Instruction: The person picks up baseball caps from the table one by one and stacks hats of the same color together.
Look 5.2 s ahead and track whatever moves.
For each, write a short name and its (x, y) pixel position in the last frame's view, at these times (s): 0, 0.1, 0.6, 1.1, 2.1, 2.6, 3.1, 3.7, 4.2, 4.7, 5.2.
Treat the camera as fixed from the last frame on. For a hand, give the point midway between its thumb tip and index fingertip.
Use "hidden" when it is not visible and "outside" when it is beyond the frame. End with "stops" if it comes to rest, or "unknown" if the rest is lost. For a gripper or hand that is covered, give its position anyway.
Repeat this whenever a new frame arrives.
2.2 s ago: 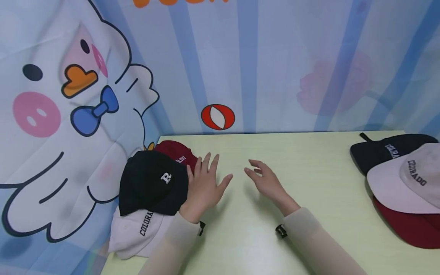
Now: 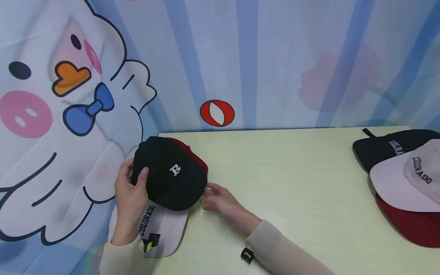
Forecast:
black cap with white R: (169, 173) (173, 171) (202, 163) (230, 167) (241, 173) (239, 168) (239, 168) (237, 168) stops
left hand: (151, 159) (154, 156) (185, 145) (213, 144) (224, 137) (221, 136) (221, 139) (219, 140) (221, 139) (211, 141) (185, 161)
right hand: (205, 186) (210, 182) (234, 155) (243, 143) (255, 145) (255, 142) (255, 142) (255, 147) (255, 147) (251, 146) (219, 170)

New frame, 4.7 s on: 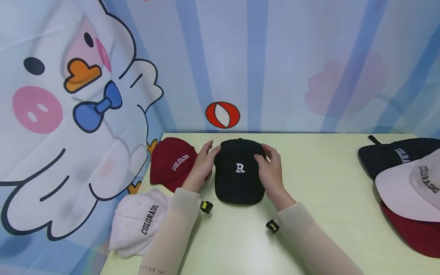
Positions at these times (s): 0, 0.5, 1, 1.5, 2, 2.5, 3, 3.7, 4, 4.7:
white Colorado cap: (140, 222) (140, 222) (140, 222) (152, 223) (153, 222) (161, 210) (199, 199) (250, 190) (273, 182) (302, 172)
left hand: (216, 142) (191, 161) (148, 187) (129, 201) (131, 195) (147, 179) (196, 166) (253, 156) (266, 148) (274, 141)
right hand: (256, 148) (224, 171) (199, 196) (190, 210) (191, 212) (196, 205) (217, 171) (256, 157) (277, 149) (313, 142)

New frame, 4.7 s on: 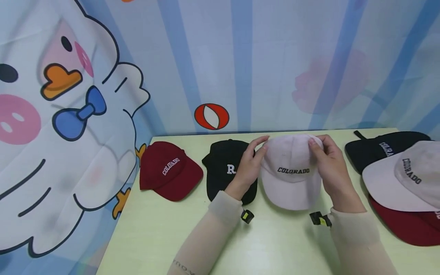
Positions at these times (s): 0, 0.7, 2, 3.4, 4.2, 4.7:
white Colorado cap: (291, 171) (289, 172) (278, 171) stops
left hand: (264, 141) (264, 146) (259, 149) (210, 157) (148, 162) (144, 163)
right hand: (301, 141) (295, 142) (283, 147) (256, 157) (200, 184) (197, 182)

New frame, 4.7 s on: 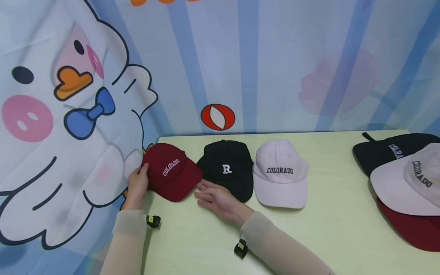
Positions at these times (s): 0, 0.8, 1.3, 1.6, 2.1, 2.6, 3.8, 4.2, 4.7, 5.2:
dark red Colorado cap: (171, 171) (170, 168) (173, 160) (189, 161) (232, 166) (275, 161) (347, 171) (338, 174) (324, 172) (321, 171)
left hand: (151, 162) (151, 153) (156, 144) (172, 143) (219, 143) (259, 138) (320, 143) (310, 146) (301, 144) (297, 142)
right hand: (203, 182) (203, 183) (214, 176) (228, 164) (254, 148) (292, 144) (360, 158) (350, 162) (333, 162) (330, 162)

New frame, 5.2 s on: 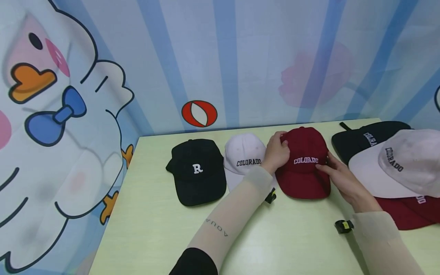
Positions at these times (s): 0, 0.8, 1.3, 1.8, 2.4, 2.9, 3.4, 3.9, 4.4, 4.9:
white Colorado cap: (401, 163) (401, 163) (401, 163) (396, 161) (397, 156) (381, 153) (354, 147) (299, 160) (267, 174) (253, 172)
left hand: (280, 135) (315, 134) (337, 157) (343, 168) (344, 168) (336, 167) (290, 151) (264, 126) (251, 137) (235, 140)
right hand: (313, 153) (342, 152) unknown

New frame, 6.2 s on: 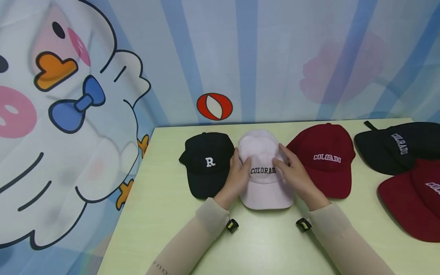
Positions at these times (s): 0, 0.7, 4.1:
left hand: (240, 150) (242, 149) (369, 197)

